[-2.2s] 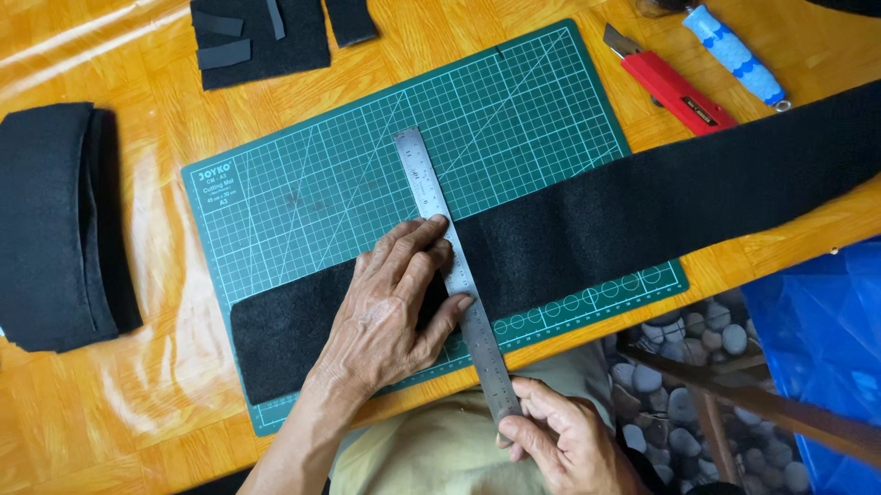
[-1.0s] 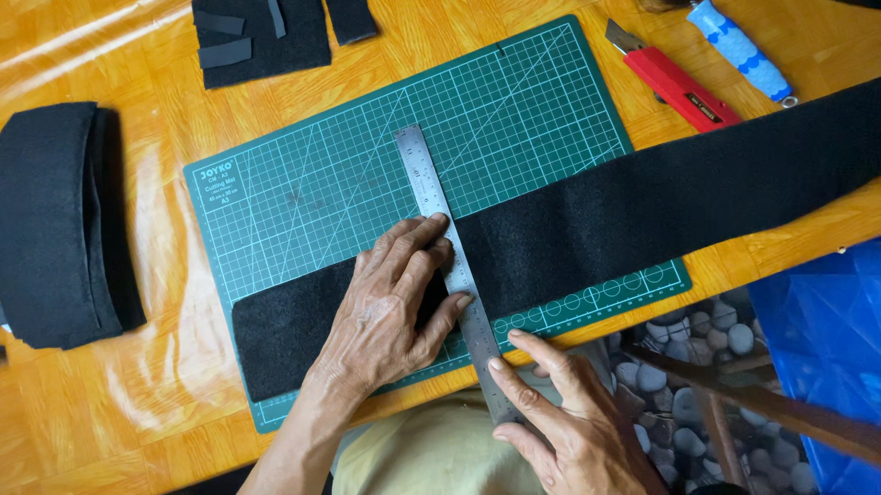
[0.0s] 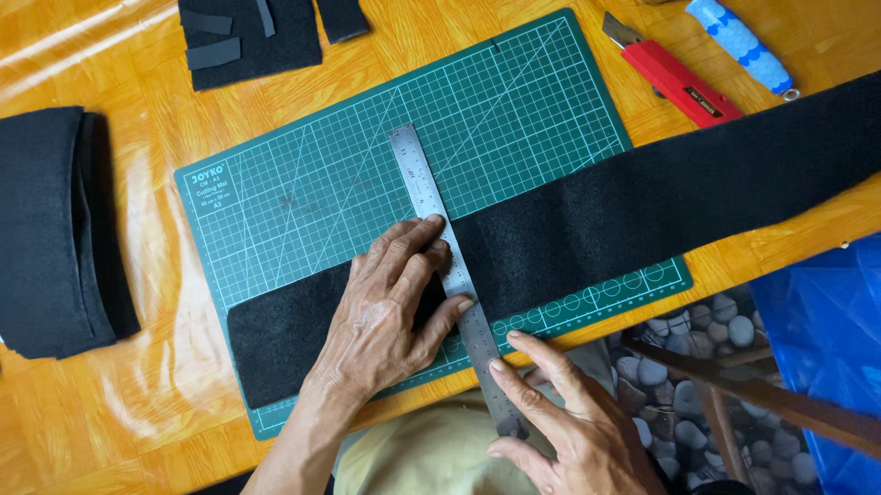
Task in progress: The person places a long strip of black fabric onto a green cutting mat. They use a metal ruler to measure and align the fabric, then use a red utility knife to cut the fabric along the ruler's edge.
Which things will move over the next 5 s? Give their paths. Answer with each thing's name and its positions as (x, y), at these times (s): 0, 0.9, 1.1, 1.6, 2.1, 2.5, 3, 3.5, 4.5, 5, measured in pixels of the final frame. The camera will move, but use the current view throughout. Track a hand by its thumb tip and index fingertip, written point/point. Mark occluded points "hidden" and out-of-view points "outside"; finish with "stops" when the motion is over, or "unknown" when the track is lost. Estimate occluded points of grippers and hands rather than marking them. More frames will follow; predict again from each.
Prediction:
red utility knife: (672, 76) (672, 76) (672, 76) (672, 76) (672, 76) (672, 76) (672, 76) (672, 76) (677, 67) (666, 3)
left hand: (468, 302)/(446, 255) (470, 304)/(449, 256) (469, 305)/(447, 258) (470, 308)/(448, 259) (470, 308)/(448, 258) (472, 306)/(449, 257) (472, 320)/(445, 265) (475, 311)/(449, 265) (474, 308)/(456, 273) (475, 312)/(455, 275)
right hand: (494, 443)/(493, 369) (500, 434)/(495, 367) (500, 432)/(495, 368) (494, 427)/(497, 370) (501, 430)/(497, 369) (502, 433)/(496, 367) (500, 436)/(494, 365) (504, 437)/(490, 362) (694, 106)/(719, 71) (679, 50)/(701, 27)

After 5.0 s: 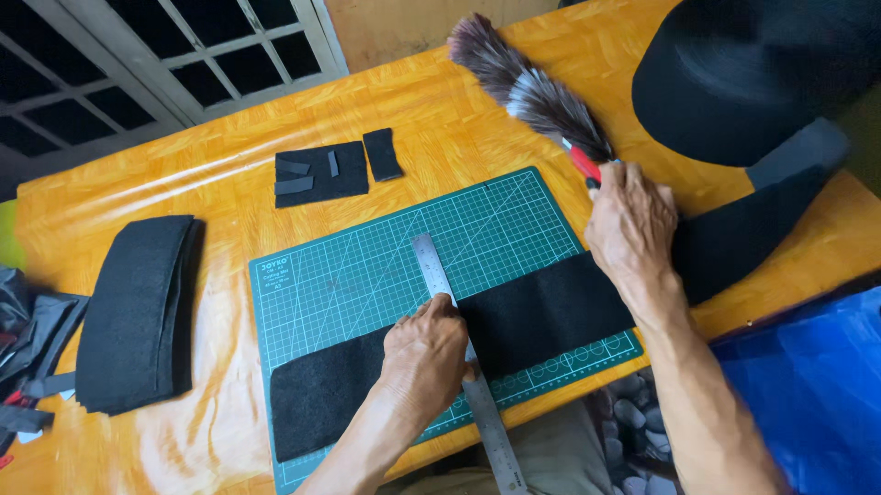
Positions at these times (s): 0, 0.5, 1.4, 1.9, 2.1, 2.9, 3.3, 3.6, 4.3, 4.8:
red utility knife: (589, 170) (490, 310) (522, 329) (483, 331) (479, 330) (469, 325) (466, 325) (468, 332) (489, 380) (506, 404)
left hand: (472, 379)/(456, 348) (473, 373)/(457, 338) (470, 372)/(456, 336) (468, 369)/(457, 338) (467, 367)/(456, 334) (458, 363)/(459, 333) (457, 357)/(458, 346) (462, 360)/(457, 353) (463, 354)/(462, 335) (465, 349)/(459, 318)
right hand: (596, 196)/(606, 184) (490, 334)/(496, 286) (526, 354)/(528, 303) (483, 369)/(487, 314) (480, 367)/(484, 312) (479, 367)/(474, 309) (475, 367)/(470, 309) (478, 380)/(471, 324) (499, 444)/(492, 373) (513, 479)/(512, 398)

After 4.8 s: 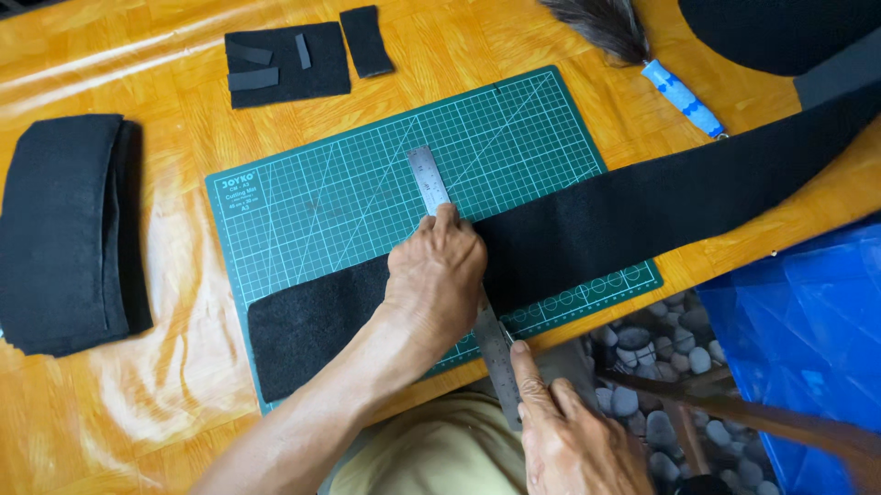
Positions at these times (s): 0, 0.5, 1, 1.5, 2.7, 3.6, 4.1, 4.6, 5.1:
red utility knife: (511, 341) (490, 256) (474, 255) (468, 260) (505, 343) (472, 251) (482, 287) (508, 342) (488, 262)
left hand: (467, 284)/(460, 249) (471, 304)/(454, 264) (457, 298)/(450, 249) (454, 291)/(456, 263) (466, 302)/(456, 272) (456, 298)/(454, 263) (474, 302)/(452, 267) (479, 305)/(456, 275) (474, 305)/(457, 262)
right hand: (519, 419)/(519, 336) (493, 306)/(495, 238) (484, 306)/(481, 240) (486, 306)/(474, 242) (519, 420)/(510, 338) (480, 303)/(478, 238) (497, 345)/(488, 280) (520, 421)/(514, 339) (494, 320)/(493, 253)

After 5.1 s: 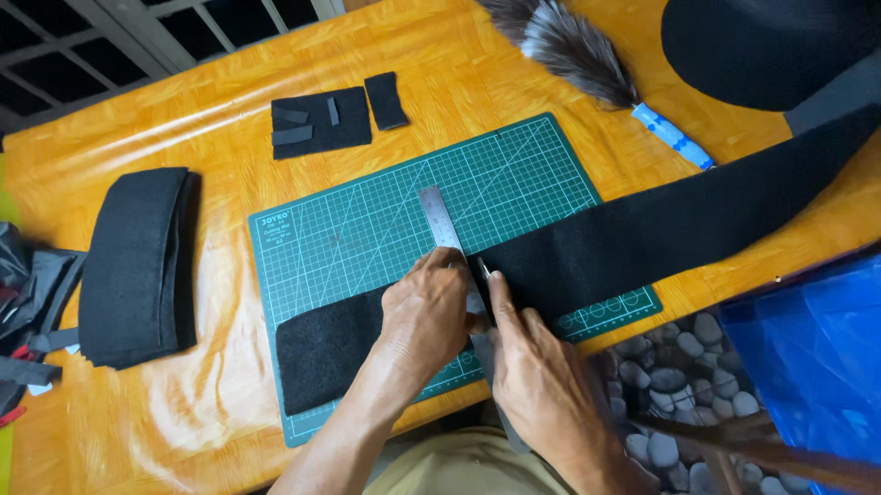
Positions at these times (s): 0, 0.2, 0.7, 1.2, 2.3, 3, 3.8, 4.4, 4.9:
red utility knife: (487, 283) (477, 276) (476, 295) (509, 362) (473, 284) (510, 361) (468, 270) (505, 354) (531, 350)
left hand: (479, 325)/(464, 286) (471, 323)/(461, 286) (462, 315)/(462, 293) (480, 327)/(462, 296) (466, 318)/(461, 296) (483, 322)/(464, 294) (471, 319)/(462, 288) (482, 326)/(462, 291) (485, 333)/(469, 288)
right hand: (494, 337)/(492, 275) (488, 330)/(484, 264) (486, 339)/(483, 280) (519, 432)/(512, 356) (482, 330)/(478, 271) (521, 435)/(513, 358) (476, 318)/(476, 260) (518, 425)/(509, 349) (535, 402)/(530, 327)

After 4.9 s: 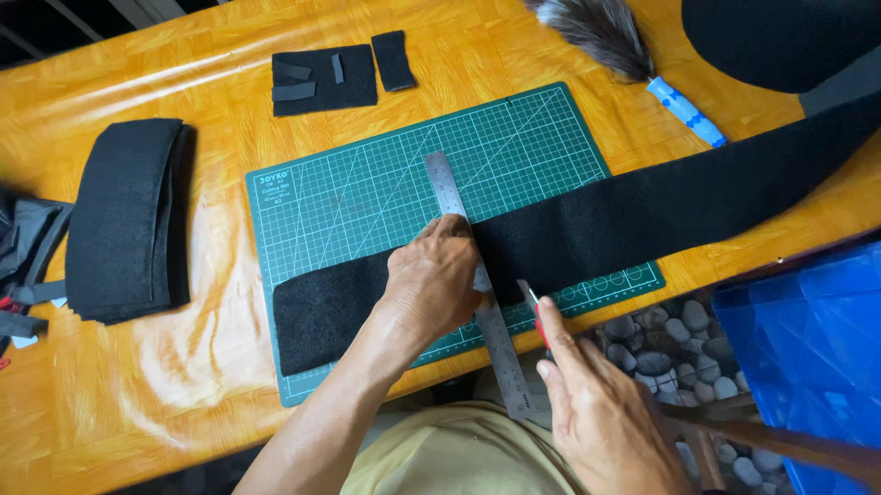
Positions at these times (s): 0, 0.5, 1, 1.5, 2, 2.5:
red utility knife: (538, 320) (477, 232) (491, 285) (519, 329) (482, 240) (488, 279)
left hand: (490, 303)/(476, 258) (470, 293)/(467, 250) (486, 303)/(466, 258) (488, 300)/(470, 257) (472, 299)/(467, 253) (484, 299)/(466, 261)
right hand: (540, 371)/(539, 297) (485, 292)/(487, 220) (501, 343)/(498, 280) (528, 393)/(523, 318) (490, 293)/(490, 229) (501, 335)/(496, 273)

